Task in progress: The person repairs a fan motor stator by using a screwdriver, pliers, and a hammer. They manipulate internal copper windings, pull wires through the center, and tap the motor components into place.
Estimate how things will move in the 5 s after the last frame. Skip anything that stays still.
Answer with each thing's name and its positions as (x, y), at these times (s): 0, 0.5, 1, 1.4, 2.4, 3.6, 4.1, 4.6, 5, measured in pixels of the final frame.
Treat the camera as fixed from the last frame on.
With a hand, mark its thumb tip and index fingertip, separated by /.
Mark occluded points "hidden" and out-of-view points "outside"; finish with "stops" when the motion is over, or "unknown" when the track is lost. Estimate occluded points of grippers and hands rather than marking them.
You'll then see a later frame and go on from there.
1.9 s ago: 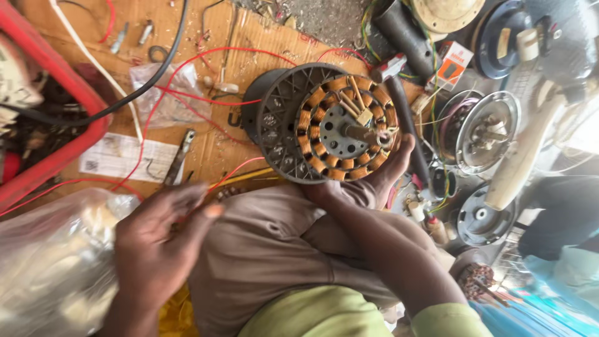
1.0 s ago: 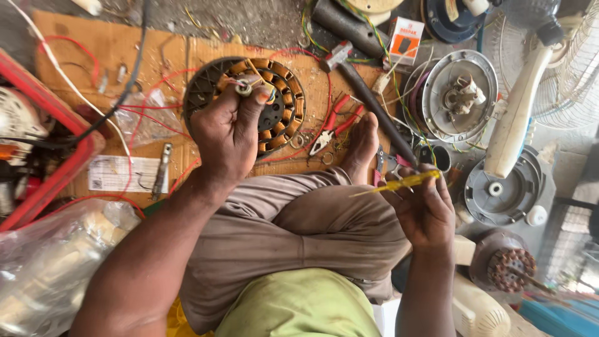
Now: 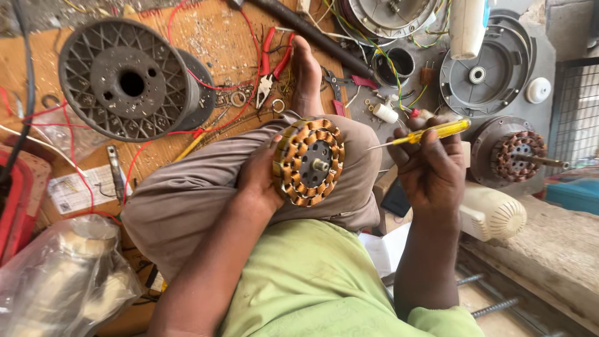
fan motor stator with copper windings: (310, 162) (295, 155) (292, 153) (308, 155) (302, 147) (303, 146) (320, 163) (306, 167) (303, 167)
yellow-handled screwdriver: (423, 135) (394, 127) (397, 141) (412, 140) (364, 145) (389, 145) (405, 163) (366, 163) (385, 177)
left hand: (285, 129)/(309, 121) (282, 124)/(303, 116) (273, 133)/(293, 126) (279, 131)/(284, 132) (278, 132)/(283, 129) (275, 129)/(285, 132) (284, 141)/(297, 148) (275, 145)/(286, 147) (269, 147)/(281, 139)
right hand: (435, 133)/(437, 121) (400, 121)/(402, 118) (398, 139)/(404, 129) (402, 144)/(437, 109) (346, 158)/(350, 142) (361, 152)/(372, 142) (382, 174)/(392, 158) (348, 179)/(351, 165) (360, 183)/(369, 174)

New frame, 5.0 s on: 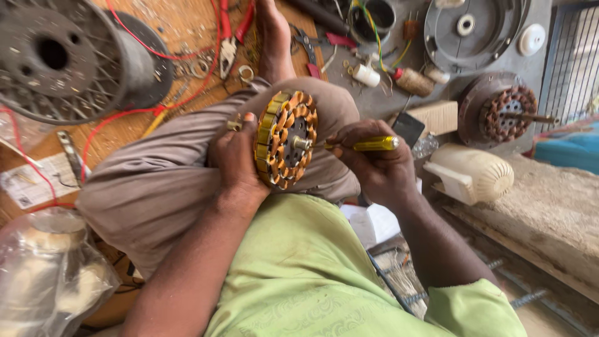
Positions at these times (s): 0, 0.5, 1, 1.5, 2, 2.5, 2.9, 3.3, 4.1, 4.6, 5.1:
fan motor stator with copper windings: (286, 139) (278, 122) (280, 123) (279, 123) (273, 145) (248, 158) (266, 150) (277, 155) (277, 152) stops
yellow-handled screwdriver: (363, 144) (499, 157) (379, 98) (319, 69) (363, 76) (437, 106) (403, 115) (340, 161) (324, 153) (325, 147) (309, 150)
left hand: (240, 121)/(253, 110) (247, 101)/(265, 97) (249, 101)/(271, 92) (221, 106)/(257, 103) (277, 151)/(262, 126) (233, 156)/(229, 126) (272, 159)/(257, 131) (286, 166)/(270, 147) (287, 161)/(263, 144) (288, 161)/(262, 143) (290, 154)/(263, 135)
right hand: (338, 152)/(346, 142) (465, 197)/(465, 179) (525, 246)/(500, 219) (295, 91)/(282, 78) (346, 91)/(319, 82) (462, 89)/(467, 68) (407, 138)/(416, 122) (343, 174)/(336, 151) (331, 166)/(321, 143) (336, 160)/(322, 136) (309, 164)/(307, 135)

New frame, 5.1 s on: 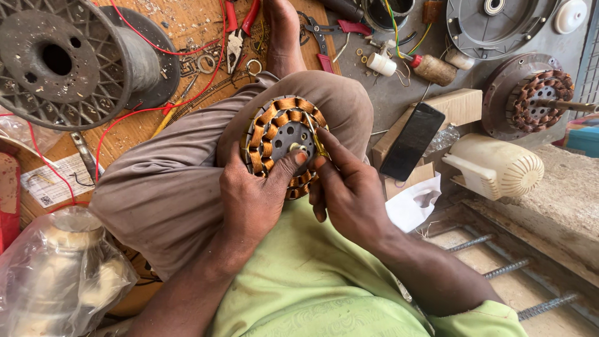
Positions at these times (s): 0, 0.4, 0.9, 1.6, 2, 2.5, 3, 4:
fan motor stator with copper windings: (286, 147) (289, 145) (286, 141) (284, 132) (281, 132) (272, 124) (270, 125) (272, 120)
yellow-handled screwdriver: (319, 147) (330, 132) (353, 130) (365, 141) (355, 146) (345, 157) (349, 151) (342, 144)
left hand: (299, 153)/(271, 133) (302, 153)/(274, 133) (298, 146)/(270, 127) (289, 121)/(257, 120) (281, 119)/(254, 117) (263, 103)/(246, 95) (262, 103)/(248, 97) (262, 98)/(249, 93)
right hand: (320, 162)/(317, 131) (340, 144)/(329, 121) (367, 141)/(352, 125) (372, 146)/(360, 128) (361, 161)/(355, 143) (358, 167)/(349, 153) (354, 163)/(348, 147) (351, 154)/(346, 142)

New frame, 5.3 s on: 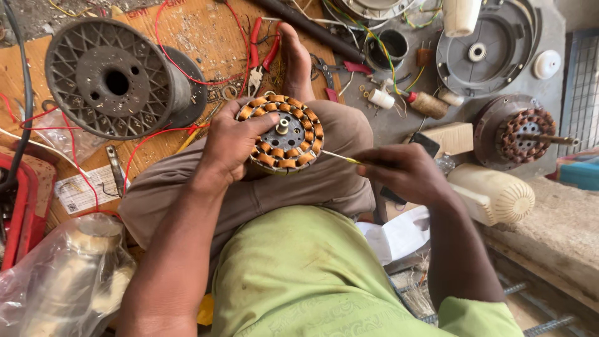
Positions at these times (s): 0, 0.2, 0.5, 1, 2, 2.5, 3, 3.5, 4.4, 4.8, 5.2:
fan motor stator with copper windings: (280, 133) (270, 131) (261, 156) (300, 144) (293, 127) (296, 127) (296, 127) (297, 134) (299, 149) stops
yellow-handled screwdriver: (352, 161) (387, 144) (339, 137) (358, 116) (359, 106) (361, 101) (362, 103) (368, 122) (378, 127) (375, 125) (376, 122)
left hand: (273, 115)/(264, 102) (245, 117)/(258, 110) (240, 149)/(263, 145) (266, 134)/(316, 154) (265, 124)/(275, 123) (247, 117)/(272, 132) (245, 114)/(272, 125) (257, 128)/(267, 147) (256, 151)/(270, 152) (281, 162)/(276, 138) (280, 161)/(276, 141)
right hand: (369, 174)/(364, 162) (382, 149)/(383, 130) (309, 166)/(303, 104) (326, 133)/(323, 105) (333, 103)/(324, 99) (338, 102)/(326, 102) (337, 105)/(326, 100) (342, 122)/(329, 103) (344, 145)/(333, 125) stops

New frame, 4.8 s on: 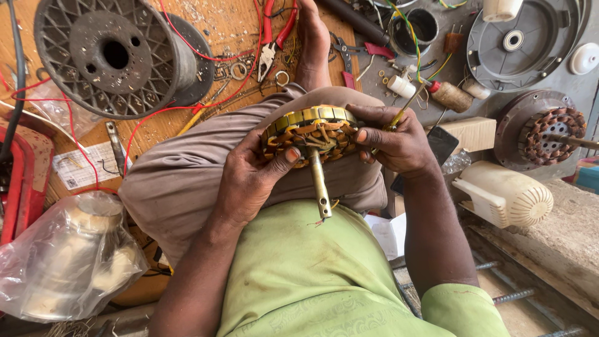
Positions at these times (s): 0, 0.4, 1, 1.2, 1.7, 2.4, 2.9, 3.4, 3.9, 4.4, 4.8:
fan motor stator with copper windings: (312, 136) (310, 135) (294, 138) (281, 139) (284, 170) (287, 202) (289, 181) (290, 169) (289, 162) (288, 164) (283, 165)
yellow-handled screwdriver: (397, 118) (398, 114) (372, 113) (361, 126) (358, 148) (380, 176) (361, 177) (357, 170) (359, 163) (356, 165) (349, 165)
left hand: (295, 152)/(290, 126) (294, 152)/(289, 129) (258, 125)/(280, 122) (213, 112)/(257, 122) (217, 101)/(265, 126) (240, 107)/(295, 156) (227, 84)/(287, 102) (247, 150)/(264, 125) (244, 142)/(262, 122) (243, 144)/(262, 122) (260, 157)/(262, 126)
right hand: (360, 134)/(349, 112) (360, 135)/(349, 112) (330, 141)/(332, 91) (315, 157)/(311, 109) (347, 134)/(318, 122) (374, 191)/(353, 198) (340, 206)/(318, 186) (338, 190)/(319, 168) (344, 180)/(324, 169) (338, 179)/(318, 167) (331, 177)/(312, 164)

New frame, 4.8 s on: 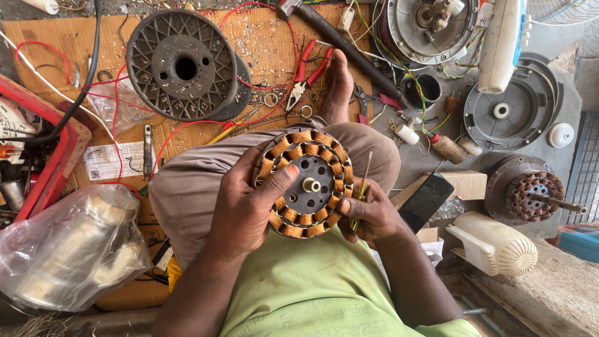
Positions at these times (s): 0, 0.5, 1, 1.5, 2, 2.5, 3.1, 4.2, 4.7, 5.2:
fan motor stator with copper windings: (304, 183) (300, 176) (304, 177) (308, 175) (345, 181) (336, 194) (340, 194) (341, 186) (337, 178) (327, 180)
yellow-handled screwdriver: (360, 194) (359, 198) (354, 197) (357, 188) (412, 188) (405, 205) (406, 203) hidden (457, 230) (434, 200)
left hand: (291, 170)/(294, 146) (286, 163)/(288, 140) (299, 178)/(295, 142) (301, 182)/(298, 145) (329, 198)/(331, 178) (315, 217)/(300, 165) (332, 227)/(312, 167) (333, 216)/(316, 166) (323, 193)/(310, 157) (307, 199)/(299, 159)
right hand: (344, 201)/(325, 189) (368, 168)/(326, 185) (362, 165)/(326, 171) (337, 190)/(327, 172) (370, 194)/(370, 170) (359, 209)/(363, 189) (366, 209)/(368, 190) (526, 187)/(518, 195) (471, 191)/(467, 197) (418, 193)/(420, 184)

